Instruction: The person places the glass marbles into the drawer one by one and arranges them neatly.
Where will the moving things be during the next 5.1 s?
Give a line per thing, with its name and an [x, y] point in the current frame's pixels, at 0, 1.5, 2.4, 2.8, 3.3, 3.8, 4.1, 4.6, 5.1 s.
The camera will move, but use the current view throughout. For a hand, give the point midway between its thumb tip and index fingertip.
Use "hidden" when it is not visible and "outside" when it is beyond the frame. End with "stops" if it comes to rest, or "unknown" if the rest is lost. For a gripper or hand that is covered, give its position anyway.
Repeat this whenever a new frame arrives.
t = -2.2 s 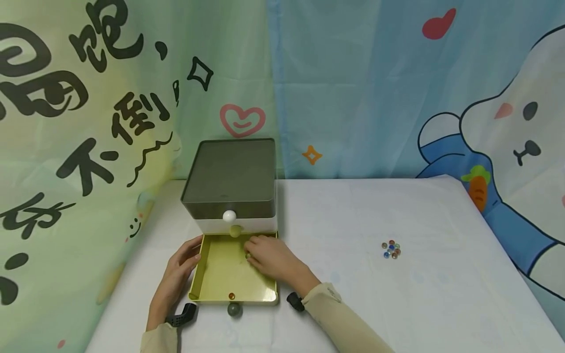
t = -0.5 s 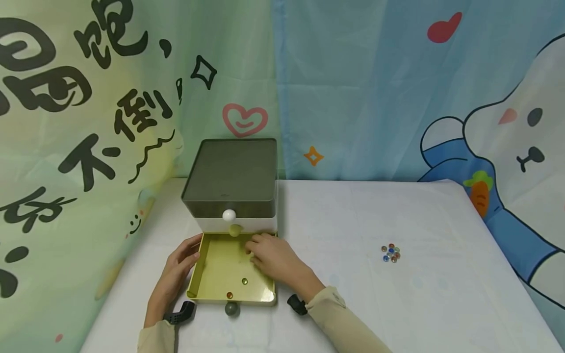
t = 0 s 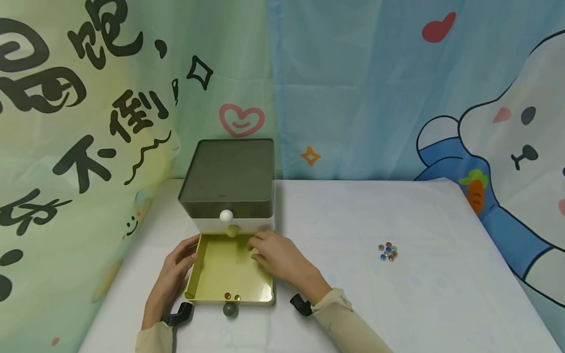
right hand: [259, 251] [317, 240] [379, 239] [388, 243] [393, 247] [400, 251] [397, 253] stops

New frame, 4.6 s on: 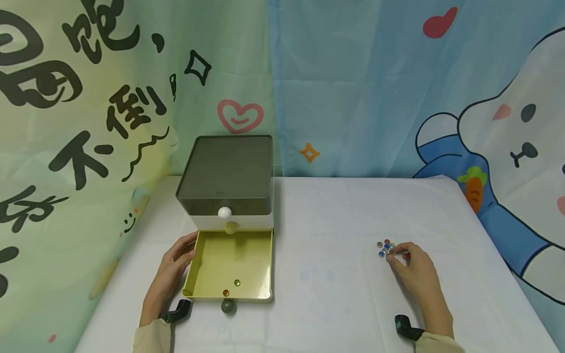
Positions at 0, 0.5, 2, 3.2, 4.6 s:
amber glass marble: hidden hidden [392, 255] [396, 257] [326, 263]
right hand: [395, 253] [394, 251] [395, 255] [397, 255] [331, 262]

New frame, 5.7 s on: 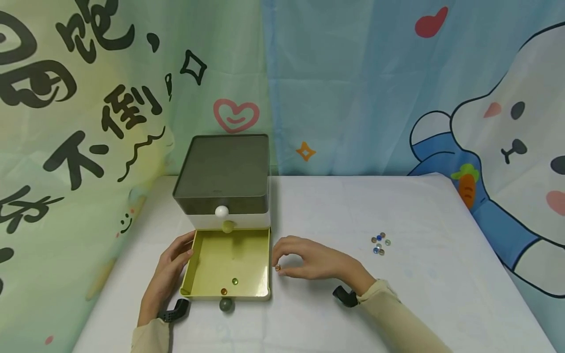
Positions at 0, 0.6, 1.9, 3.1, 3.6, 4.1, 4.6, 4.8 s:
amber glass marble: [277, 268] [264, 269] [238, 272] stops
right hand: [284, 267] [272, 270] [249, 272] [249, 264] [260, 258] [280, 251] [308, 247] [319, 248]

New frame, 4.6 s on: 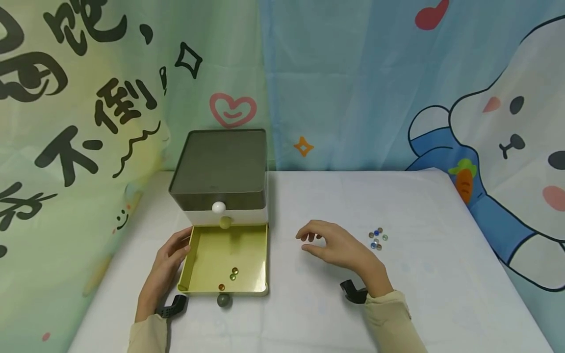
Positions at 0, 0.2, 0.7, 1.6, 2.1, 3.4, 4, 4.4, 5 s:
clear pale-green glass marble: [385, 236] [385, 236] [385, 236] [385, 236] [385, 236] [385, 238] [383, 234] [376, 233] [350, 234]
right hand: [306, 243] [316, 244] [350, 241] [391, 235] [394, 237] [389, 237] [387, 232] [381, 230] [355, 231]

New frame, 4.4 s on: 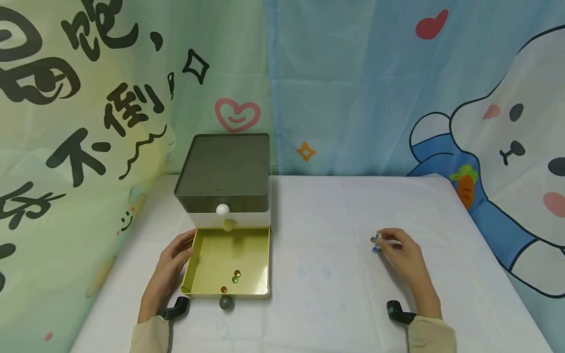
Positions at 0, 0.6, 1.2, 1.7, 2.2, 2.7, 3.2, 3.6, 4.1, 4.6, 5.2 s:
clear pale-green glass marble: [378, 236] [352, 237] [320, 239] [296, 239] [270, 242] [252, 247] [236, 253] [234, 266] [231, 276] [221, 291] [221, 291]
right hand: [382, 234] [357, 235] [326, 239] [302, 239] [278, 244] [258, 248] [243, 253] [244, 264] [242, 274] [242, 277] [243, 281]

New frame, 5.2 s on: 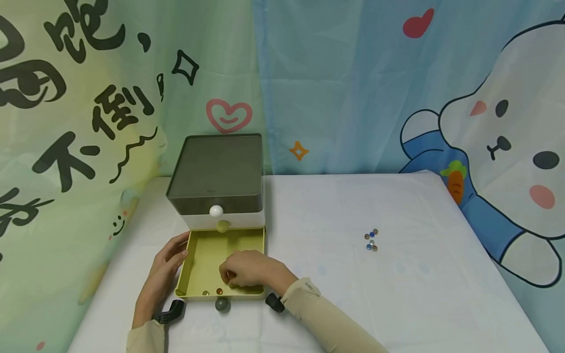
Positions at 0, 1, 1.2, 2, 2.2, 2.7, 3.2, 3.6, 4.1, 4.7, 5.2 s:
right hand: [239, 282] [245, 270] [248, 265] [280, 254] [290, 252] [313, 234] [339, 226] [358, 227] [380, 231] [382, 238] [380, 244]

